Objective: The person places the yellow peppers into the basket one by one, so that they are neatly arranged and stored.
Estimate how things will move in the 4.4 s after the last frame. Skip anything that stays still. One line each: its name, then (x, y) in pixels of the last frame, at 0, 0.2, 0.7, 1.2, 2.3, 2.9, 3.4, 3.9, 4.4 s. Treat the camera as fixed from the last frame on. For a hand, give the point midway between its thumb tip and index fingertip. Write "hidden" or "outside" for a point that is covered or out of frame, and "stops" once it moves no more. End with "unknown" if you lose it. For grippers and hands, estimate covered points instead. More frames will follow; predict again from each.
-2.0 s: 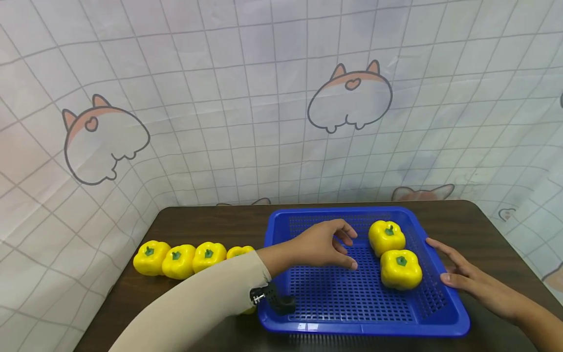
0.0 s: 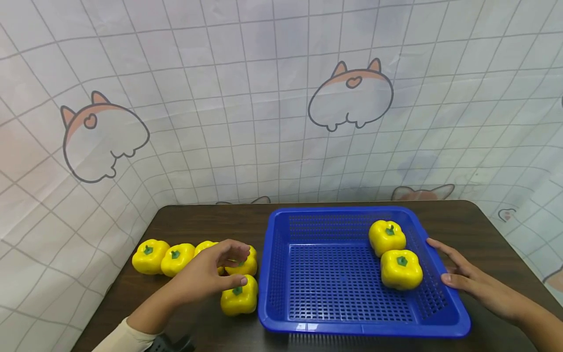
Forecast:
yellow bell pepper: (239, 295) (239, 295) (239, 295) (239, 295) (237, 297) (227, 275) (244, 263) (265, 259) (285, 264)
left hand: (250, 260) (243, 267) (235, 278) (233, 284) (232, 289) (221, 268) (237, 257) (257, 254) (279, 259)

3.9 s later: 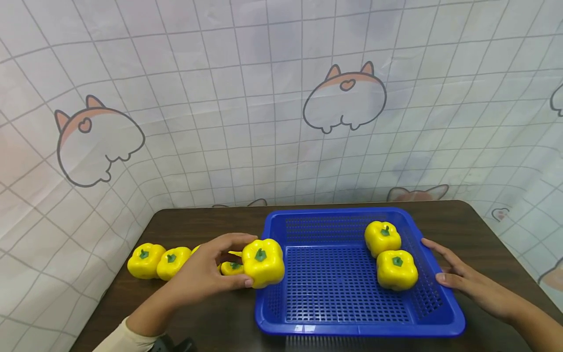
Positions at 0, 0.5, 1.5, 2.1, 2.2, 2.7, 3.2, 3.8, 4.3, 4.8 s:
yellow bell pepper: (263, 262) (285, 266) (328, 284) (348, 292) (352, 293) (369, 298) (377, 299) (387, 296) (396, 296) (402, 299)
left hand: (254, 256) (277, 261) (319, 278) (339, 285) (342, 285) (360, 289) (367, 291) (377, 288) (384, 287) (393, 290)

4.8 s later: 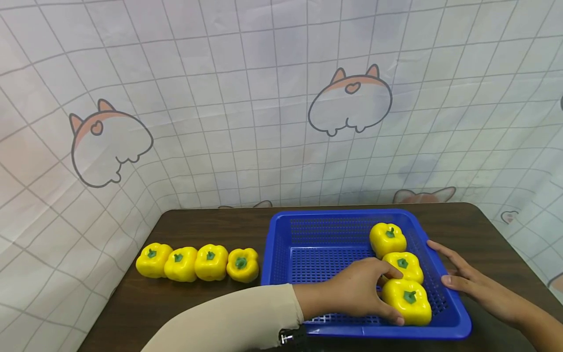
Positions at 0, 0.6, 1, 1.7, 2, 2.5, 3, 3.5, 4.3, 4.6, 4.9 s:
left hand: (398, 292) (401, 293) (400, 294) (401, 295) (403, 295) (397, 292) (378, 281) (357, 273) (313, 261) (298, 257) (282, 250)

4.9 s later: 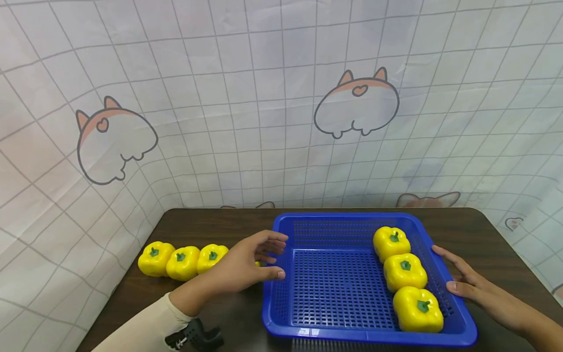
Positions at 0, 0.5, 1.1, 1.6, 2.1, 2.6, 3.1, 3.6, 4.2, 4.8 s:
yellow bell pepper: (156, 259) (156, 259) (156, 259) (156, 259) (156, 259) (156, 259) (159, 259) (159, 252) (159, 236) (177, 228)
left hand: (286, 252) (249, 243) (203, 234) (180, 237) (170, 238) (168, 246) (168, 250) (169, 242) (164, 228) (179, 219)

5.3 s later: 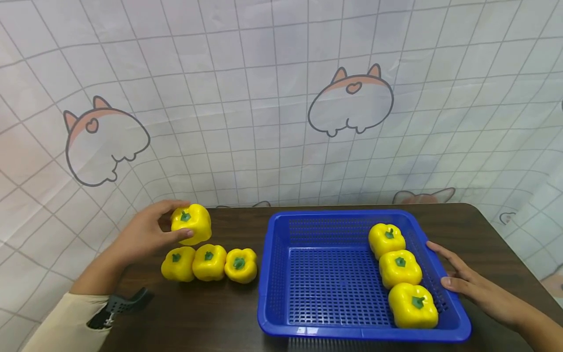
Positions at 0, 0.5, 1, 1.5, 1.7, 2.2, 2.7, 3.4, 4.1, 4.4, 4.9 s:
yellow bell pepper: (191, 224) (216, 222) (238, 222) (260, 222) (267, 223) (288, 223) (305, 225) (327, 231) (343, 238) (349, 240) (352, 242)
left hand: (195, 216) (220, 217) (241, 216) (264, 217) (271, 217) (291, 218) (308, 219) (329, 225) (345, 232) (350, 233) (354, 236)

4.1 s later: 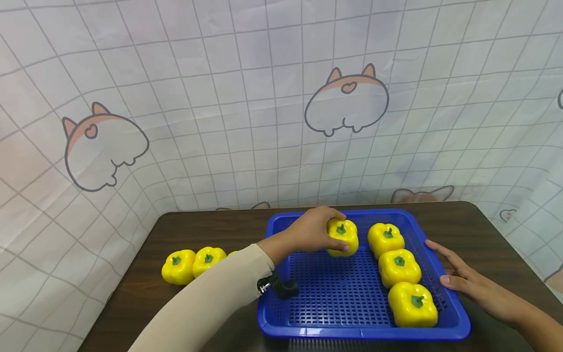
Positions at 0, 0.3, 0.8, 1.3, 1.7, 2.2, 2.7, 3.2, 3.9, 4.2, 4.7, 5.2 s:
yellow bell pepper: (342, 238) (348, 240) (351, 241) stops
left hand: (343, 231) (349, 232) (353, 235) (355, 237) (356, 237) (357, 236) (340, 224) (316, 220) (277, 226) (260, 231) (232, 235) (203, 242)

